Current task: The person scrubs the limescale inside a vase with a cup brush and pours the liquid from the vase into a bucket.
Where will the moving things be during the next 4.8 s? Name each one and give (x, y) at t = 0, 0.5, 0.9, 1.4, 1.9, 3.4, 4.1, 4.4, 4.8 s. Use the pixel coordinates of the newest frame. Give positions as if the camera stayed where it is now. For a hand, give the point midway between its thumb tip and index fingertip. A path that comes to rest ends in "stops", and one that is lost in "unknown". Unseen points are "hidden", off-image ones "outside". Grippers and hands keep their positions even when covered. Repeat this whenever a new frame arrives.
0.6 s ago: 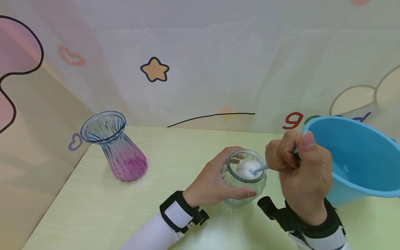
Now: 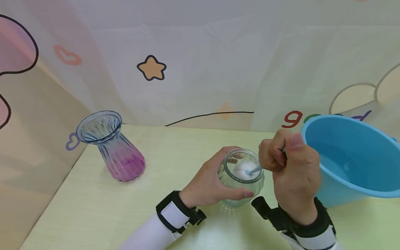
cup brush with blue handle and white sponge head: (262, 167) (255, 166) (247, 167) (241, 171) (241, 172) (259, 163) (252, 162) (245, 165) (240, 171)
right hand: (280, 148) (261, 144) (247, 144) (236, 151) (235, 151) (278, 149) (260, 141) (247, 144) (233, 152)

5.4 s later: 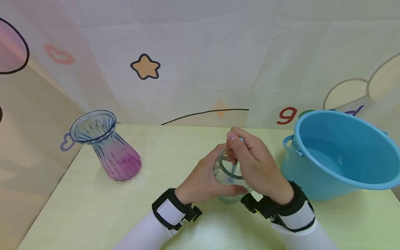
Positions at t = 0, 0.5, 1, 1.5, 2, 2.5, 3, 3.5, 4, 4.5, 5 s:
cup brush with blue handle and white sponge head: (236, 165) (243, 158) (255, 158) (252, 160) (251, 158) (241, 162) (233, 170) (230, 175) (234, 168) (253, 161) (244, 164)
right hand: (232, 145) (248, 137) (279, 142) (278, 144) (267, 140) (245, 143) (227, 150) (225, 156) (236, 146) (276, 142) (257, 143)

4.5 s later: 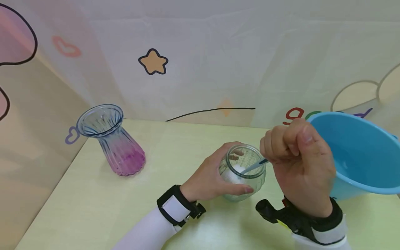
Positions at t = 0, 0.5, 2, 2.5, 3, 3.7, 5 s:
cup brush with blue handle and white sponge head: (264, 161) (255, 163) (240, 168) (242, 167) (252, 166) (265, 164) (241, 169)
right hand: (289, 142) (270, 142) (235, 148) (240, 143) (259, 140) (282, 137) (236, 148)

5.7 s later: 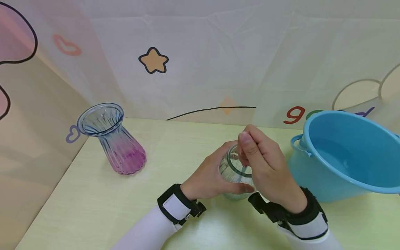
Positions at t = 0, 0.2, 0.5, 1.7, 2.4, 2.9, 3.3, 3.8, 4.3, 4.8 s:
cup brush with blue handle and white sponge head: (245, 167) (249, 166) (258, 163) (243, 166) (241, 166) (247, 159) (256, 160) (253, 161) (242, 162) (236, 169)
right hand: (240, 145) (246, 145) (259, 143) (240, 144) (236, 144) (245, 140) (266, 144) (259, 146) (238, 146) (228, 149)

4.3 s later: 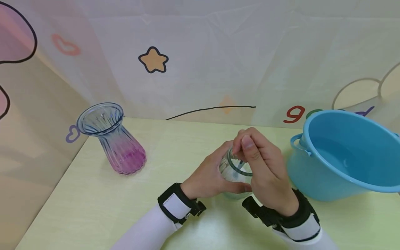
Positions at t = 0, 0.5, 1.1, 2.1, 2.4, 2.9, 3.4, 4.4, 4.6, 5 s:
cup brush with blue handle and white sponge head: (242, 162) (237, 168) (241, 172) (247, 169) (242, 172) (240, 173) (240, 173) (257, 158) (251, 159) (243, 163)
right hand: (239, 146) (228, 148) (243, 153) (264, 152) (243, 153) (237, 154) (236, 154) (264, 128) (253, 131) (234, 138)

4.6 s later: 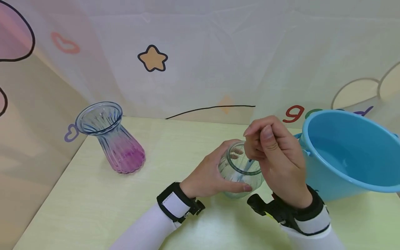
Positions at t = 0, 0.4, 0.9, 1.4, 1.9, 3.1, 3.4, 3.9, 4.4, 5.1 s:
cup brush with blue handle and white sponge head: (251, 160) (243, 164) (241, 166) (254, 159) (261, 160) (241, 166) (248, 163) (262, 160) (245, 163) (243, 163)
right hand: (254, 132) (234, 138) (229, 143) (259, 130) (269, 130) (231, 143) (243, 138) (265, 136) (237, 139) (235, 140)

